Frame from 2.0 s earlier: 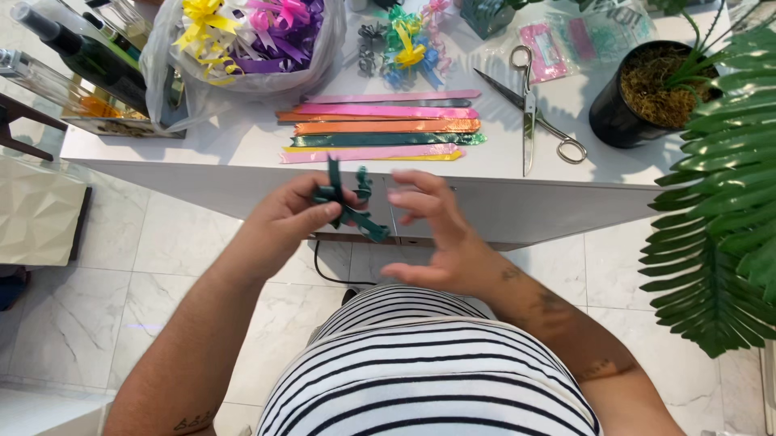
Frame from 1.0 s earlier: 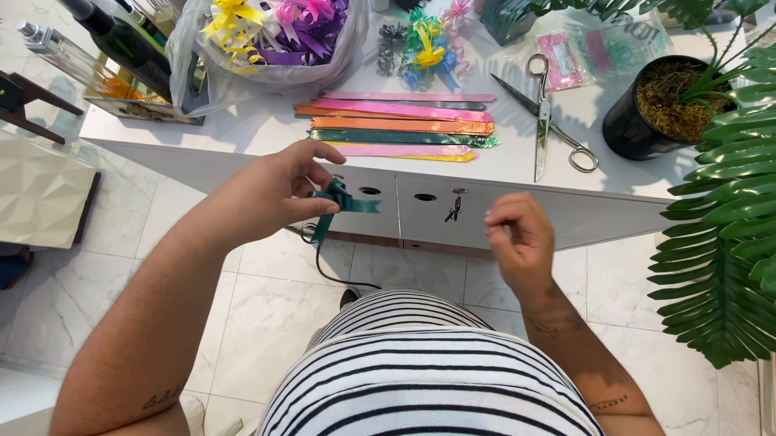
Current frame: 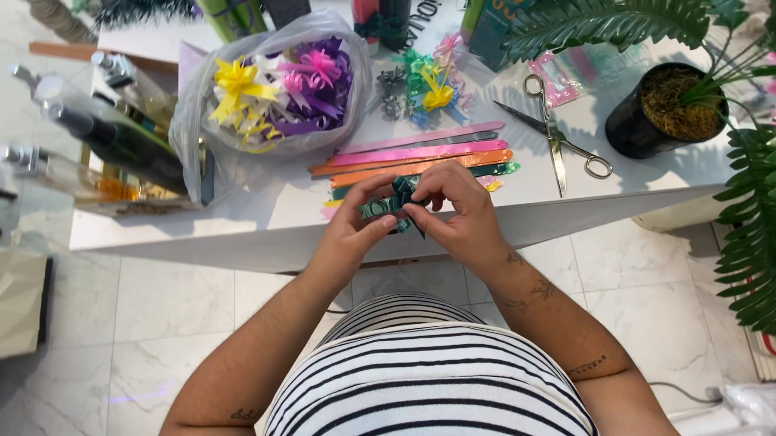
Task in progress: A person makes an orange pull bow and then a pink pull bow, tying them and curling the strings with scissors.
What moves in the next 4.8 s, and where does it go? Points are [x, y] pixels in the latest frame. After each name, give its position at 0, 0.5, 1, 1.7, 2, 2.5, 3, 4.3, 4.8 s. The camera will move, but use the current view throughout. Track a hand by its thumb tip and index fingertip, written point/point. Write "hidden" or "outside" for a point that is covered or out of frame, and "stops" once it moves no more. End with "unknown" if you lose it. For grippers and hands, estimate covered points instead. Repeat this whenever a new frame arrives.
dark green pull bow: [398, 199] [430, 170] [429, 87] [386, 57] stops
bright pink pull bow: [418, 151] [418, 151] [418, 151] [418, 151] [412, 162] [410, 175] [373, 223] [360, 231] [355, 233]
left hand: [399, 220]/[394, 175] [360, 239]/[349, 232] [338, 257]/[335, 253] [343, 245]/[348, 243] [383, 220]/[392, 225] [404, 205]/[412, 200] [363, 179]/[385, 190] [349, 227]/[347, 225] [334, 219]/[343, 226]
right hand: [406, 204]/[415, 197] [424, 175]/[436, 184] [426, 95]/[440, 106] [452, 139]/[450, 138] [490, 161]/[485, 142] [489, 152]/[486, 149] [435, 222]/[435, 216] [340, 230]/[344, 224] [336, 271]/[339, 259]

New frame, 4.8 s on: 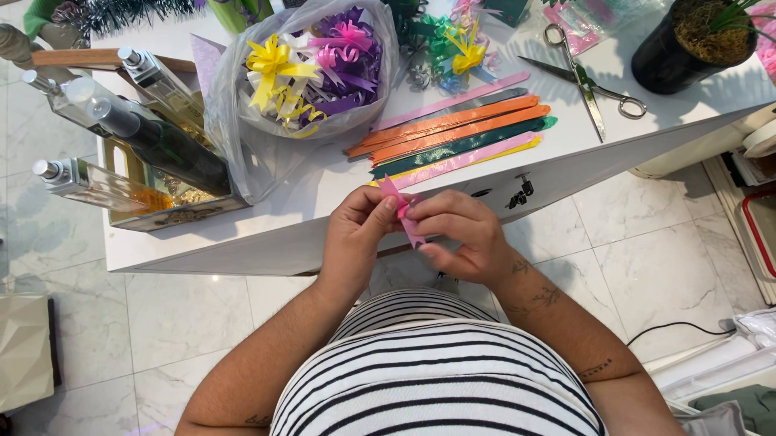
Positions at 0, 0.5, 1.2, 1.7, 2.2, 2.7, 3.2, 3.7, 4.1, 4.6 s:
bright pink pull bow: [404, 211] [405, 214] [403, 211] [400, 217] [403, 222] [426, 236] [455, 222] [509, 237] [517, 243] [521, 255]
left hand: [391, 196]/[399, 202] [407, 206]/[405, 198] [400, 214]/[399, 196] [402, 220]/[399, 195] [402, 219]/[400, 208] [431, 231]/[429, 222] [476, 223]/[469, 217] [524, 228]/[517, 230] [540, 236]/[533, 233] [546, 257]/[536, 255]
right hand: [414, 245]/[410, 234] [411, 221]/[406, 218] [405, 229]/[398, 212] [410, 226]/[399, 209] [407, 214]/[403, 214] [426, 217]/[425, 215] [471, 190]/[462, 189] [560, 149]/[552, 143] [544, 221]/[543, 218] [554, 203]/[559, 208]

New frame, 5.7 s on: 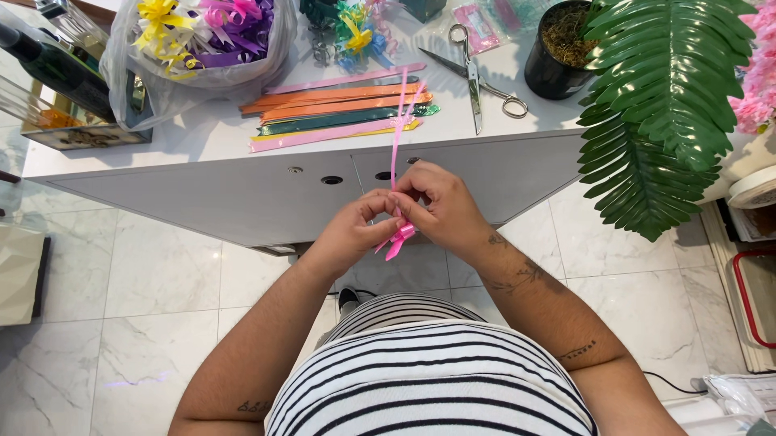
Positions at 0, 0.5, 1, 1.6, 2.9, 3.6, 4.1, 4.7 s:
bright pink pull bow: [401, 231] [406, 239] [403, 234] [412, 231] [439, 233] [455, 233] [439, 231] [427, 222]
left hand: [404, 221]/[400, 225] [409, 235]/[405, 237] [403, 231]/[397, 229] [413, 233]/[408, 231] [421, 206]/[424, 213] [450, 208]/[449, 206] [425, 215]/[425, 208] [407, 204]/[373, 195]
right hand: [391, 194]/[395, 201] [394, 175]/[401, 183] [398, 183]/[403, 189] [406, 186]/[409, 186] [416, 186]/[418, 183] [423, 177]/[423, 181] [408, 175]/[404, 179] [404, 167]/[404, 168]

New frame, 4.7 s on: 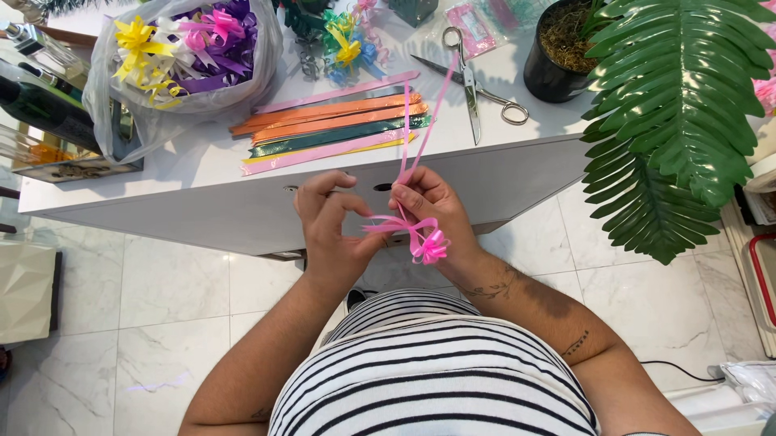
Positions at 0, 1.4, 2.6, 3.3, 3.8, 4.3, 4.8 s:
bright pink pull bow: [426, 241] [390, 207] [380, 242] [389, 262] [391, 254] [383, 250] [359, 252]
left hand: [403, 225]/[367, 217] [382, 217]/[385, 215] [388, 238]/[385, 232] [396, 262]/[395, 259] [399, 254]/[395, 251] [386, 255]/[378, 259] [360, 248]/[347, 229]
right hand: [398, 185]/[399, 185] [403, 197]/[404, 196] [402, 225]/[400, 223] [412, 225]/[410, 224] [414, 227]/[414, 227] [411, 199]/[416, 202] [401, 197]/[404, 196]

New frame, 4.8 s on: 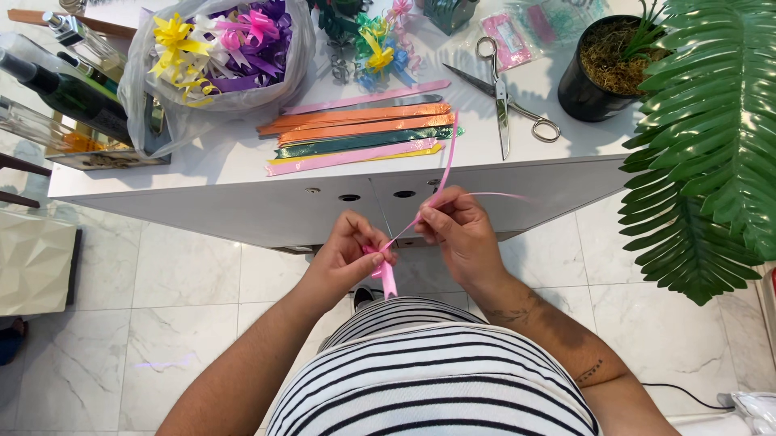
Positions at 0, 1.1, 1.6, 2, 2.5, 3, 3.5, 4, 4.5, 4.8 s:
bright pink pull bow: [381, 262] [381, 270] [383, 269] [387, 277] [382, 197] [400, 240] [411, 254] [409, 259] [417, 247] [418, 250]
left hand: [382, 259]/[371, 238] [386, 269]/[397, 266] [383, 261]/[392, 252] [391, 266]/[402, 251] [374, 192]/[370, 175] [401, 228]/[393, 214] [398, 247]/[394, 225] [395, 253]/[391, 228] [403, 255]/[394, 235] [403, 256]/[397, 231]
right hand: [427, 209]/[430, 209] [501, 236]/[437, 229] [399, 250]/[378, 227] [404, 221]/[390, 213] [376, 250]/[374, 245] [407, 234]/[403, 231] [409, 230]/[407, 229] [427, 234]/[417, 222] [410, 264]/[398, 256] [411, 259]/[401, 245]

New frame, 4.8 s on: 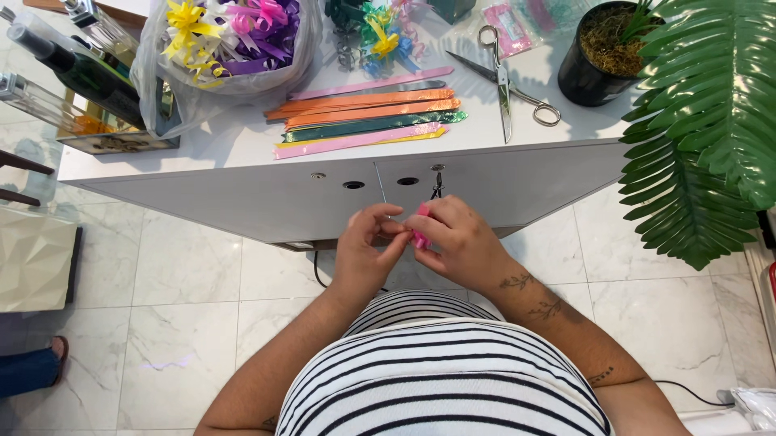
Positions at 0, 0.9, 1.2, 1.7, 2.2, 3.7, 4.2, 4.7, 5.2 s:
bright pink pull bow: [422, 230] [425, 231] [428, 227] [430, 240] [417, 235] [264, 211] [257, 222] [272, 204] [280, 207]
left hand: [407, 237]/[401, 211] [397, 231]/[390, 218] [368, 215]/[362, 207] [395, 259]/[401, 241] [411, 257]/[407, 254] [253, 209]/[257, 213] [244, 223]/[246, 228] [239, 210]/[239, 216] [249, 203]/[250, 208]
right hand: [415, 239]/[405, 225] [416, 246]/[407, 230] [420, 243]/[415, 237] [427, 246]/[425, 247] [414, 242]/[408, 243] [290, 212]/[305, 234] [292, 225]/[312, 254] [318, 214]/[339, 247] [332, 220]/[342, 251]

